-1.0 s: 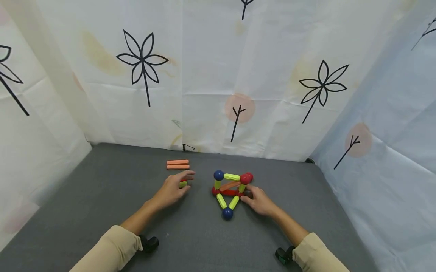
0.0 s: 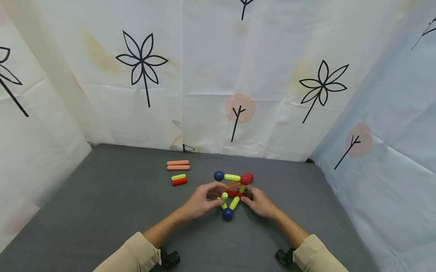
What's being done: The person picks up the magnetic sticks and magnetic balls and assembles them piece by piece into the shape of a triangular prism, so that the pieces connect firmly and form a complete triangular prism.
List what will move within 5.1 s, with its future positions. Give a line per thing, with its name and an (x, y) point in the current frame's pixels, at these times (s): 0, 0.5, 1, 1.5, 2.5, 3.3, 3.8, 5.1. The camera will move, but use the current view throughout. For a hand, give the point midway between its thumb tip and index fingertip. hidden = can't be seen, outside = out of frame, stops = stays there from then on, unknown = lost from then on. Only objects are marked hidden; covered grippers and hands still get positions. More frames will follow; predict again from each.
short yellow-green magnetic stick: (223, 199) (230, 207) stops
red magnetic ball: (251, 177) (251, 177) (251, 177) (251, 177) (244, 182) (231, 201) stops
left hand: (224, 197) (227, 206) (217, 188) (219, 188) (218, 187) (218, 188) (218, 187) (174, 166)
right hand: (238, 194) (238, 194) (240, 194) (249, 176) (242, 181) (249, 173) (239, 189) (235, 194)

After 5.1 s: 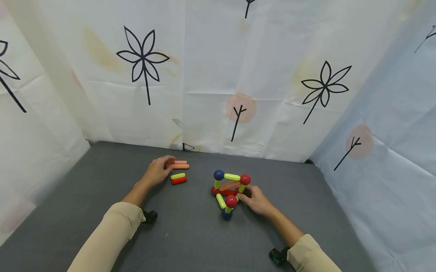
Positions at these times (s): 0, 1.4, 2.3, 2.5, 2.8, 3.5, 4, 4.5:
long salmon-orange magnetic stick: (179, 166) (210, 189) (222, 194) stops
short red magnetic stick: (179, 181) (179, 181) (179, 181) (179, 181) (179, 181) (181, 183) (201, 187) (220, 188)
left hand: (173, 165) (210, 189) (221, 198) (220, 198) (201, 187) (179, 183) (198, 182) (215, 181)

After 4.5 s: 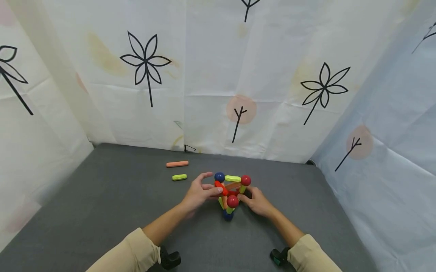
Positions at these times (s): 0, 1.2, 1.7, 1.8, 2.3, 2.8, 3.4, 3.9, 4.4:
short yellow-green magnetic stick: (230, 210) (220, 210) (216, 193) stops
red magnetic ball: (232, 201) (221, 201) (217, 184) stops
long salmon-orange magnetic stick: (225, 200) hidden (224, 188) stops
short red magnetic stick: (221, 188) (223, 187) (227, 177) stops
long salmon-orange magnetic stick: (177, 164) (177, 164) (177, 164) (177, 164) (177, 164) (178, 164) (176, 162) (199, 195) (224, 201)
left hand: (216, 182) (220, 199) (215, 192) (213, 191) (183, 168) (167, 160) (164, 158) (186, 186) (211, 191)
right hand: (235, 194) (237, 206) stops

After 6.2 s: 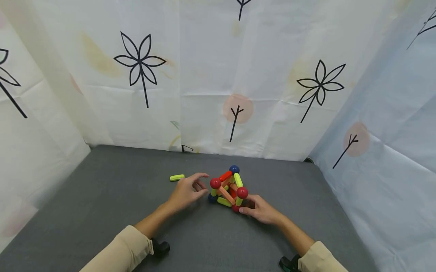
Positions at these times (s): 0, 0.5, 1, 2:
short yellow-green magnetic stick: (177, 178) (176, 177) (199, 170) (229, 189)
left hand: (207, 184) (176, 174) (197, 168) (227, 186)

